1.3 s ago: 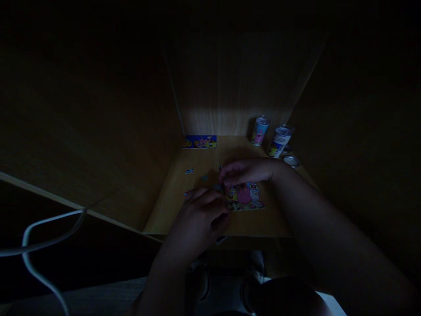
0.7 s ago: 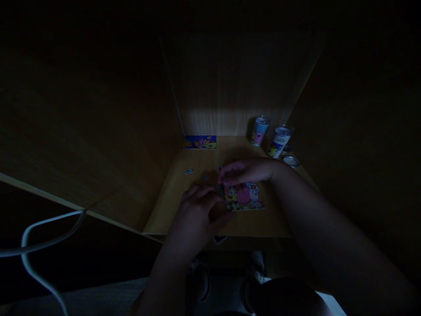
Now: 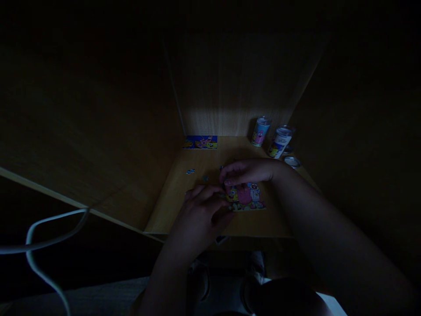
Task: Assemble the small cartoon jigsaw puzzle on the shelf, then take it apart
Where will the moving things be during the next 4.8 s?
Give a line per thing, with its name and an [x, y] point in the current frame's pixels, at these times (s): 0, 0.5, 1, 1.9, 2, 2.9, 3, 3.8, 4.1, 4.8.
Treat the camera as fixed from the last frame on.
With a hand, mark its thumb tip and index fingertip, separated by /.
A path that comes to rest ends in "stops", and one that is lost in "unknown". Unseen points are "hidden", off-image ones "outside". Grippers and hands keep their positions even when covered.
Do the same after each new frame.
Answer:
left hand: [230, 213]/[230, 210] [226, 205]/[230, 204] [230, 211]/[229, 208] [230, 211]/[231, 210] [230, 211]/[232, 210] [234, 214]/[234, 213] [234, 215]/[235, 213] [231, 212]/[232, 212] [197, 198]/[202, 198] [213, 213]/[215, 213]
right hand: [226, 188]/[222, 186] [225, 188]/[222, 186] [226, 187]/[221, 185] [225, 187]/[221, 186] [225, 188]/[221, 186] [225, 188]/[221, 186] [225, 188]/[221, 186] [225, 187]/[221, 185] [225, 185]/[221, 184] [224, 157]/[229, 158]

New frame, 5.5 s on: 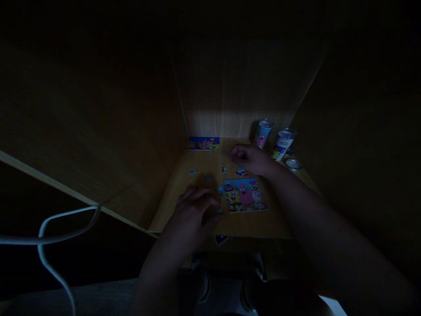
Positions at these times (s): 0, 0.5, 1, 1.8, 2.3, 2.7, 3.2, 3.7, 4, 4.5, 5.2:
light blue jigsaw piece: [209, 180] [209, 180] [209, 180] [209, 180] [209, 180] [209, 180] [209, 180] [207, 184] [207, 187] [206, 191] [210, 197]
left hand: [220, 217]/[219, 211] [219, 215]/[219, 211] [223, 212]/[225, 208] [194, 199]/[203, 195] [197, 200]/[202, 197] [190, 202]/[202, 195] [203, 195]/[206, 177] [208, 198]/[213, 181] [209, 198]/[212, 186] [206, 196]/[207, 191] [205, 199]/[206, 194]
right hand: [229, 158]/[232, 160] [230, 158]/[232, 160] [229, 159]/[232, 161] [230, 159]/[232, 161] [230, 159]/[232, 161] [231, 158]/[232, 160] [238, 146]/[243, 154] [257, 130]/[253, 146] [259, 133]/[254, 147] [256, 137]/[254, 149] [247, 148]/[249, 152]

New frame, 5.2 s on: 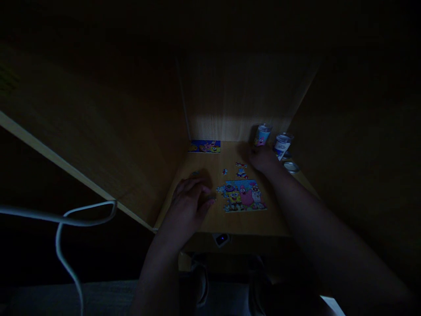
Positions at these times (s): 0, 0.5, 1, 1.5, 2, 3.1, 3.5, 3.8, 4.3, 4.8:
dark blue jigsaw piece: hidden [193, 190] [199, 201] [206, 214] [216, 215] [223, 212] [225, 209] [227, 208] [229, 210] [230, 210]
left hand: [208, 198]/[209, 193] [174, 211]/[190, 197] [183, 205]/[196, 192] [201, 211]/[209, 209] [211, 216]/[217, 216] [221, 220]/[221, 216] [221, 212]/[223, 211] [223, 203]/[225, 204] [224, 202]/[229, 202] [226, 201]/[228, 202]
right hand: [247, 150]/[250, 155] [245, 151]/[248, 157] [242, 152]/[246, 161] [242, 152]/[246, 162] [242, 153]/[245, 162] stops

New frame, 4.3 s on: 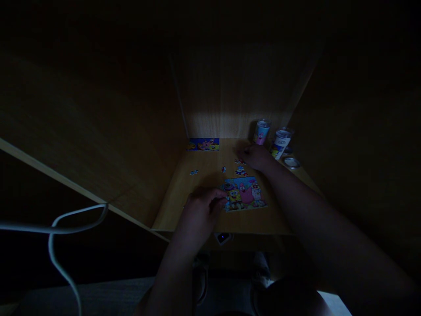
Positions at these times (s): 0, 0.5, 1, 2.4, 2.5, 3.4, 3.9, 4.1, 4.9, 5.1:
light blue jigsaw piece: [211, 200] [211, 200] [211, 200] [211, 200] [211, 200] [213, 198] [215, 186] [216, 187] [213, 180] [212, 181]
left hand: [223, 201]/[227, 201] [225, 200]/[227, 201] [227, 204]/[227, 209] [184, 202]/[196, 184] [176, 198]/[186, 185] [210, 199]/[210, 199] [210, 188]/[214, 184] [211, 188]/[214, 183] [207, 197]/[214, 184] [210, 194]/[213, 184]
right hand: [237, 151]/[242, 160] [238, 152]/[242, 160] [236, 152]/[240, 160] [237, 152]/[240, 160] [236, 152]/[240, 160] [234, 151]/[240, 161] [220, 182]/[219, 183] [219, 188]/[219, 186] [214, 176]/[215, 178] [220, 163]/[226, 169]

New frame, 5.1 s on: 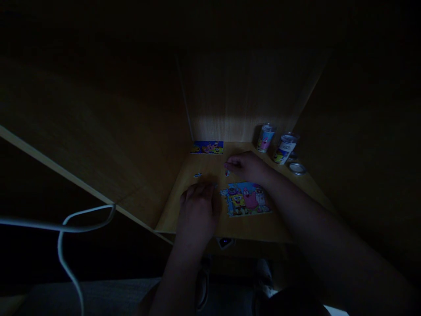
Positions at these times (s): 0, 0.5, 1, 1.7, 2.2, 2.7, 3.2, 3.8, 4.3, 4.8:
blue and white jigsaw piece: [197, 176] hidden hidden [212, 193] [215, 201] [215, 200] [222, 199] [225, 197] stops
left hand: [214, 197]/[217, 188] [207, 190]/[203, 178] [200, 190]/[199, 191] [210, 196]/[213, 192] [212, 197]/[219, 198] [219, 204]/[214, 202] [223, 207]/[220, 202] [225, 202]/[222, 198] [212, 199]/[224, 198] [214, 201]/[226, 201]
right hand: [224, 166]/[230, 172] [239, 151]/[240, 159] [241, 151]/[241, 160] [235, 157]/[237, 166] stops

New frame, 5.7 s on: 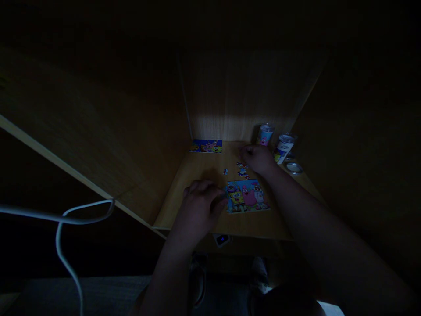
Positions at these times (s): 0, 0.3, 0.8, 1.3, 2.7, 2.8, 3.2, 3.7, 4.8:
multicolored jigsaw piece: [241, 164] [241, 164] [241, 164] [239, 163] [239, 163] [235, 163] [226, 174] [226, 189] [223, 206]
left hand: [224, 201]/[224, 197] [223, 201]/[225, 199] [225, 202]/[228, 201] [226, 201]/[229, 201] [230, 209]/[229, 197] [231, 208]/[229, 196] [222, 197]/[220, 186] [224, 196]/[223, 187] [221, 210]/[220, 206]
right hand: [240, 149]/[242, 159] [245, 148]/[246, 156] [243, 153]/[246, 159] [238, 164]/[240, 165] [238, 164]/[237, 164] [234, 164]/[232, 162] [225, 172]/[227, 173] [225, 186]/[225, 188] [228, 161]/[238, 169]

